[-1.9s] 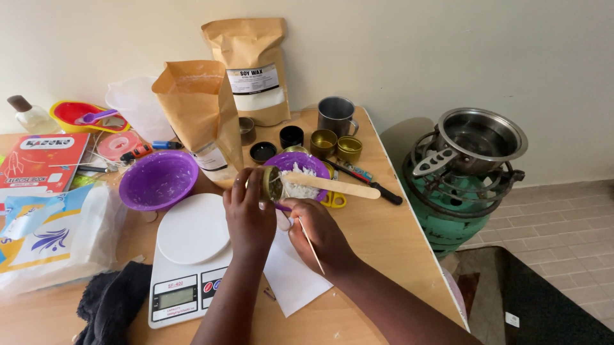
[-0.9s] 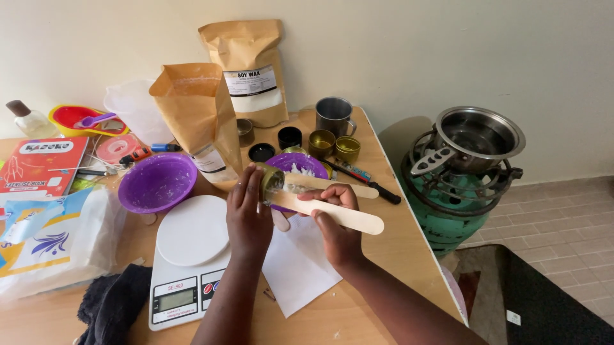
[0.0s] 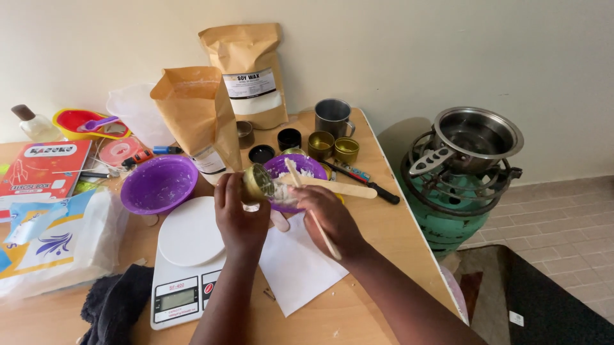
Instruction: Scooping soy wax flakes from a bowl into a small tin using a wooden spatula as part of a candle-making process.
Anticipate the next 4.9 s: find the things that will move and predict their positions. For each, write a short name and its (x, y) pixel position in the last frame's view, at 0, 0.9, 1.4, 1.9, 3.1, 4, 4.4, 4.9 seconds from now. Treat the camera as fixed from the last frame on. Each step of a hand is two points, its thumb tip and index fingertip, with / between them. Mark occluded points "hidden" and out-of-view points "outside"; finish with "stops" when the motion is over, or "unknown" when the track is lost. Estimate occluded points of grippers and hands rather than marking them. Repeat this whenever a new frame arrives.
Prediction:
small gold tin: (256, 184) (256, 185) (251, 216) (279, 251) hidden (282, 252) stops
flat wooden spatula: (313, 211) (303, 206) (299, 210) (299, 210) (293, 195) (280, 181) (271, 187) (266, 186)
flat wooden spatula: (329, 186) (329, 186) (325, 192) (328, 189) (328, 186) (322, 184) (311, 186) (310, 189)
left hand: (258, 197)/(243, 174) (280, 199)/(238, 174) (269, 232)/(240, 206) (286, 281)/(273, 235) (313, 224)/(294, 227) (264, 206)/(267, 193) (260, 209)/(260, 192) (257, 206)/(259, 189)
right hand: (304, 211)/(297, 205) (299, 227)/(291, 195) (325, 202)/(333, 193) (332, 198)/(335, 185) (328, 197)/(337, 187) (318, 194)/(326, 196) (317, 196)/(312, 189) (317, 200)/(310, 189)

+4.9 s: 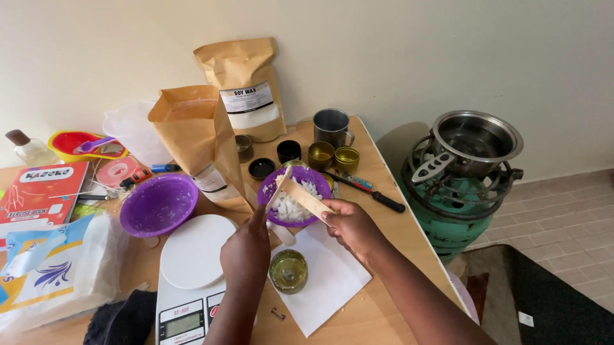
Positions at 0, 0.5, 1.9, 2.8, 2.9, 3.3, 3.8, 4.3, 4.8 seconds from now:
flat wooden spatula: (270, 203) (261, 202) (274, 205) (258, 211) (261, 212) (263, 214) (264, 209) (261, 215) (268, 220)
flat wooden spatula: (315, 205) (321, 200) (321, 204) (289, 219) (295, 210) (294, 205) (311, 190) (286, 220) (308, 200)
left hand: (261, 225)/(262, 207) (256, 219)/(255, 207) (267, 223)/(268, 208) (252, 220)/(261, 240) (254, 221)/(263, 243) (255, 224)/(261, 249) (256, 219)/(255, 240) (264, 220)/(252, 231) (272, 226)/(260, 234)
right hand: (323, 216)/(315, 204) (335, 211)/(327, 199) (324, 215)/(339, 221) (316, 234)/(294, 215) (320, 228)/(297, 208) (320, 228)/(299, 202) (322, 208)/(319, 190) (299, 232)/(293, 218) (317, 210)/(312, 205)

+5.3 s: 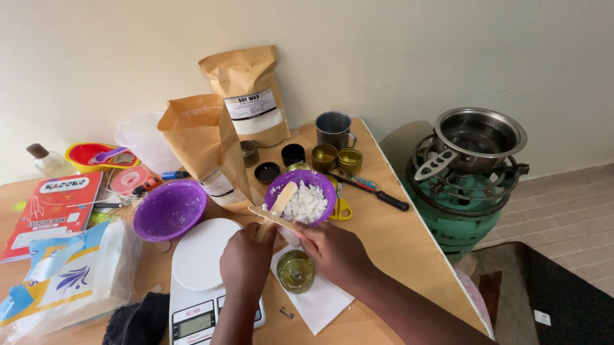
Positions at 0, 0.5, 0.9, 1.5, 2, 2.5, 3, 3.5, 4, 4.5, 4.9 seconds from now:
flat wooden spatula: (273, 216) (272, 216) (277, 216) (278, 218) (269, 217) (272, 220) (287, 221) (284, 219) (274, 215) (267, 216) (268, 211)
flat wooden spatula: (291, 226) (305, 204) (316, 192) (304, 206) (292, 215) (311, 200) (321, 202) (322, 205) (322, 214) (321, 211) (314, 201)
left hand: (273, 224)/(266, 247) (274, 222)/(263, 245) (276, 226)/(265, 248) (280, 227)/(268, 243) (272, 224)/(261, 236) (275, 224)/(264, 243) (289, 231)/(275, 248) (285, 229)/(273, 246) (270, 229)/(264, 244) (265, 227)/(260, 242) (271, 221)/(262, 238)
right hand: (303, 240)/(294, 223) (316, 216)/(312, 204) (325, 205)/(321, 193) (313, 217)/(309, 205) (306, 227)/(300, 211) (321, 212)/(317, 199) (324, 214)/(327, 198) (324, 216)/(328, 201) (322, 224)/(324, 206) (327, 223)/(328, 210) (329, 215)/(325, 199)

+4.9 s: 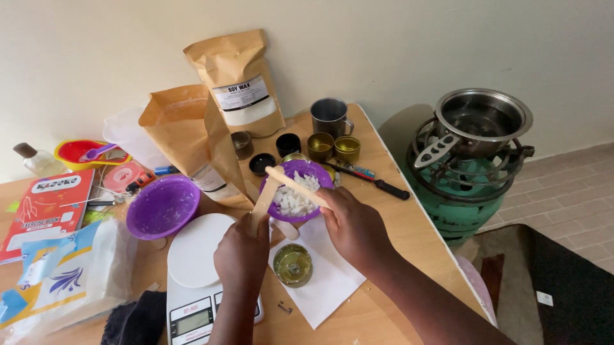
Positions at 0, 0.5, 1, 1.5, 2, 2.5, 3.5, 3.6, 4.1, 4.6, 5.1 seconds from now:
flat wooden spatula: (262, 206) (260, 205) (265, 214) (268, 214) (270, 215) (272, 215) (291, 211) (291, 210) (277, 209) (270, 211) (266, 211)
flat wooden spatula: (308, 195) (287, 210) (291, 201) (308, 186) (308, 188) (299, 196) (313, 198) (313, 197) (316, 201) (317, 189) (300, 212)
left hand: (265, 217)/(257, 234) (255, 215)/(270, 228) (258, 221)/(274, 229) (259, 223)/(276, 233) (262, 224)/(278, 235) (264, 222)/(279, 235) (288, 223)/(277, 249) (286, 222)/(277, 248) (276, 216)/(265, 246) (271, 217)/(273, 221) (269, 224)/(256, 217)
right hand: (325, 209)/(319, 192) (309, 227)/(299, 208) (316, 221)/(294, 198) (328, 211)/(314, 184) (328, 213)/(313, 188) (319, 218)/(302, 196) (323, 213)/(319, 192) (323, 212)/(320, 192) (329, 214)/(325, 193) (336, 207)/(339, 188) (316, 222)/(312, 219)

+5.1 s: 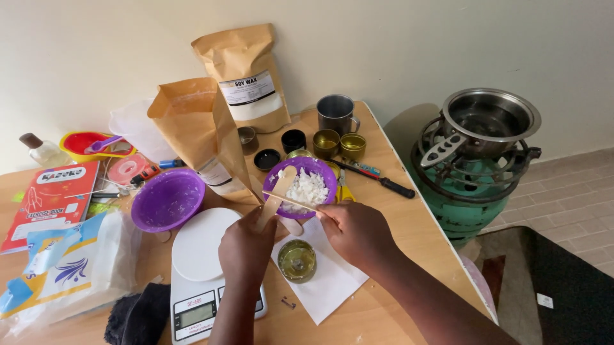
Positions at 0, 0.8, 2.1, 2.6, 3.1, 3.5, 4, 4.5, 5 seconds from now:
flat wooden spatula: (272, 205) (258, 196) (275, 204) (269, 203) (268, 201) (268, 214) (272, 209) (260, 207) (265, 208)
flat wooden spatula: (306, 206) (322, 179) (320, 180) (320, 182) (326, 183) (296, 192) (307, 184) (302, 198) (307, 190)
left hand: (275, 218)/(261, 210) (264, 210)/(248, 205) (276, 218)/(262, 210) (271, 214)/(269, 218) (265, 212)/(270, 229) (260, 212)/(282, 221) (263, 210)/(284, 220) (253, 208)/(274, 217) (257, 209)/(277, 220)
right hand: (323, 217)/(318, 214) (339, 192)/(340, 205) (341, 191)/(343, 206) (336, 192)/(343, 208) (342, 189)/(351, 213) (324, 203)/(315, 199) (333, 198)/(321, 194) (328, 208)/(314, 201) (325, 206)/(315, 192)

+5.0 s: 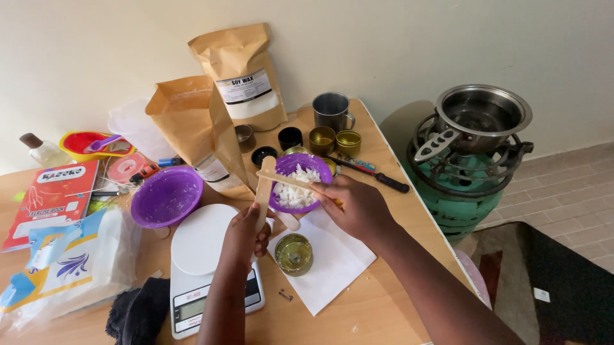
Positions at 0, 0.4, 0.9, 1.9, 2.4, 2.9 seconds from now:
flat wooden spatula: (303, 185) (315, 176) (312, 177) (307, 195) (317, 166) (322, 169)
left hand: (254, 204)/(275, 215) (263, 205)/(279, 219) (257, 204)/(276, 218) (257, 203)/(277, 219) (274, 205)/(263, 218) (275, 211)/(266, 217)
right hand: (320, 200)/(311, 187) (330, 190)/(320, 178) (331, 190)/(319, 180) (325, 198)/(316, 190) (334, 179)/(328, 168) (335, 178)/(334, 185)

